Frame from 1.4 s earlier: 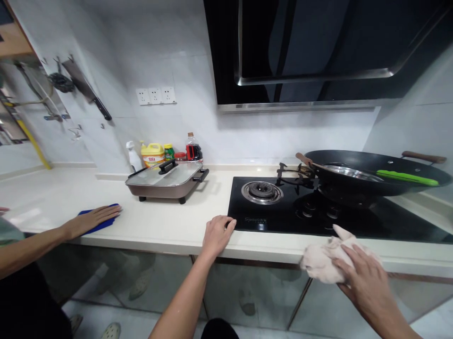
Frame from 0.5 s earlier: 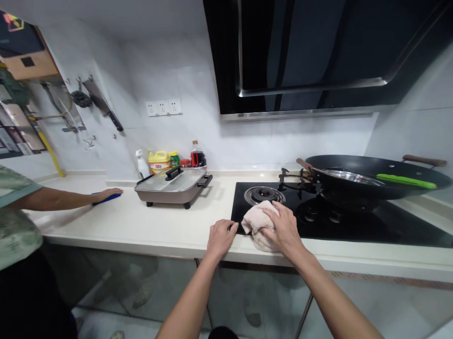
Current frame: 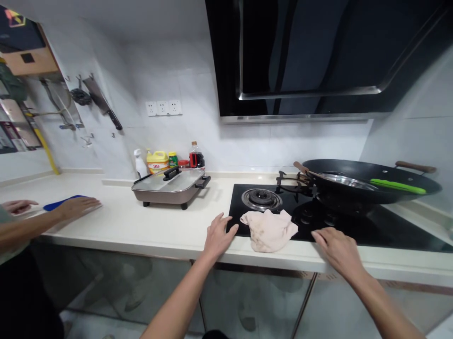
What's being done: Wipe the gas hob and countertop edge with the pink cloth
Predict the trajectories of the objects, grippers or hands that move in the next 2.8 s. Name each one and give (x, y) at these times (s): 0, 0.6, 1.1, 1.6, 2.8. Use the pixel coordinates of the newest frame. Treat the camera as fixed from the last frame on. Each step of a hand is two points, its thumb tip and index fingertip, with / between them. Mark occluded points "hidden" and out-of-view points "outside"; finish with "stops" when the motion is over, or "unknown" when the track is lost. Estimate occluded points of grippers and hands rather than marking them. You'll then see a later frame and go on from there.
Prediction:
pink cloth: (269, 230) (280, 225) (286, 207) (266, 221) (289, 245)
left hand: (236, 225)/(234, 218) (292, 226)/(291, 214) (301, 204)/(300, 199) (277, 222)/(275, 215) (302, 255)/(298, 245)
right hand: (316, 233)/(315, 234) (330, 234)/(334, 230) (336, 233)/(335, 231) stops

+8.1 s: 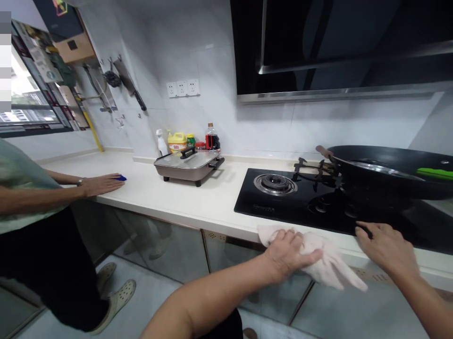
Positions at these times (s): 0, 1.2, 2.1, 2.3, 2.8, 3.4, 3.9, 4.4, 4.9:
pink cloth: (311, 252) (221, 244) (253, 219) (254, 212) (273, 220) (270, 219) (270, 219) (287, 220) (284, 212)
left hand: (303, 255)/(320, 252) (223, 231)/(220, 219) (260, 223)/(261, 203) (264, 206)/(259, 192) (289, 221)/(279, 203) (235, 209)/(231, 203) (238, 213)/(236, 204) (233, 205)/(235, 209) (233, 203)/(237, 208)
right hand: (361, 227)/(358, 224) (358, 226)/(355, 222) (357, 227)/(355, 223) (357, 226)/(354, 223) (355, 228)/(353, 224) (354, 228)/(352, 223) (297, 203)/(292, 199) (264, 215)/(269, 202) (266, 198)/(272, 195)

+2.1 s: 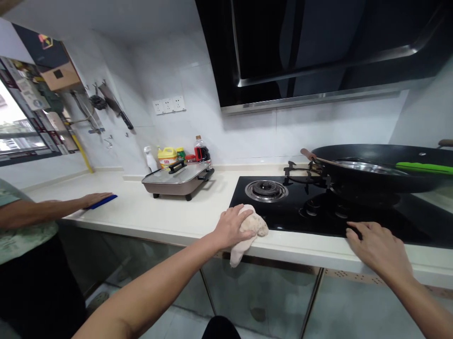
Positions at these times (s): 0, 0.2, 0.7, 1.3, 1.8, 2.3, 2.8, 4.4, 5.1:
pink cloth: (246, 230) (247, 222) (266, 229) (263, 228) (263, 228) (279, 228) (277, 220) (256, 223) (401, 229)
left hand: (252, 234)/(252, 212) (256, 216)/(250, 201) (281, 230)/(271, 211) (226, 222)/(223, 215) (229, 225)/(229, 215) (224, 217)/(227, 221) (224, 216)/(229, 220) (221, 212)/(222, 214) (223, 216)/(223, 216)
right hand: (350, 229)/(349, 225) (350, 229)/(348, 224) (349, 230)/(348, 225) (348, 230)/(347, 225) (285, 210)/(281, 206) (257, 225)/(261, 211) (258, 207)/(264, 203) (251, 235)/(247, 213) (382, 225)/(408, 223)

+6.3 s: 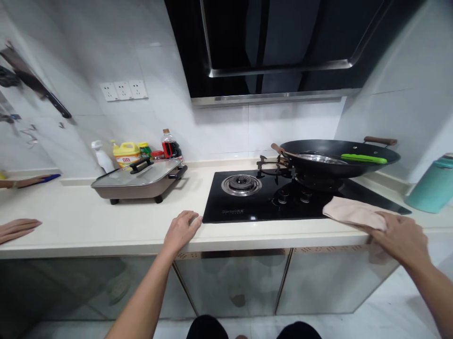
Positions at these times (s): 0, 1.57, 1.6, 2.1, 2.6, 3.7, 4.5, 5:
pink cloth: (357, 215) (214, 255) (213, 255) (287, 247) (275, 250) (377, 246) (216, 251) (252, 250)
right hand: (365, 220)/(372, 213) (219, 252)/(208, 239) (219, 252)/(208, 240) (299, 248)/(293, 230) (268, 245)/(262, 230) (382, 233)/(373, 220) (216, 243)/(208, 233) (253, 240)/(242, 230)

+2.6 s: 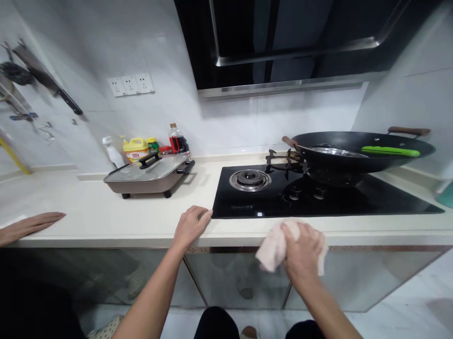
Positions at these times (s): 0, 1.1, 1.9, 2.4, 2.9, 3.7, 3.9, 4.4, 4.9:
pink cloth: (287, 247) (400, 246) (225, 246) (262, 246) (219, 248) (271, 245) (274, 244) (176, 248) (210, 247)
left hand: (211, 211)/(210, 214) (211, 212)/(209, 213) (209, 212)/(210, 214) (212, 213)/(212, 213) (237, 258)/(230, 233) (280, 254)/(280, 230) (276, 251)/(280, 231) (171, 255)/(174, 232) (215, 257)/(209, 231)
right hand: (278, 241)/(273, 226) (407, 232)/(396, 218) (226, 238)/(217, 228) (263, 236)/(251, 226) (215, 240)/(213, 229) (281, 213)/(278, 206) (283, 216)/(280, 207) (281, 221)/(281, 207) (279, 220)/(280, 207)

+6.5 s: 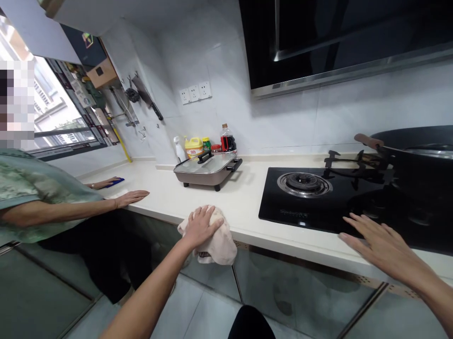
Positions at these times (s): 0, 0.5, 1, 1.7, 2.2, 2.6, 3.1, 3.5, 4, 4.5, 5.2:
pink cloth: (211, 236) (243, 227) (239, 233) (246, 200) (264, 203) (302, 229) (310, 219) (238, 217) (264, 238) (333, 252) (197, 228)
left hand: (219, 221)/(214, 208) (262, 205)/(256, 196) (251, 227)/(247, 216) (257, 188)/(250, 182) (280, 189)/(279, 183) (335, 224)/(334, 206) (332, 207)/(317, 195) (249, 203)/(242, 195) (283, 231)/(274, 211) (368, 282)/(352, 247) (206, 237)/(206, 212)
right hand: (342, 238)/(343, 220) (340, 234)/(341, 220) (342, 235)/(342, 219) (343, 235)/(343, 221) (342, 231)/(341, 219) (346, 228)/(342, 219) (354, 225)/(347, 223) (351, 227)/(348, 222) (348, 227)/(347, 221) (365, 226)/(353, 225) (354, 235)/(351, 228)

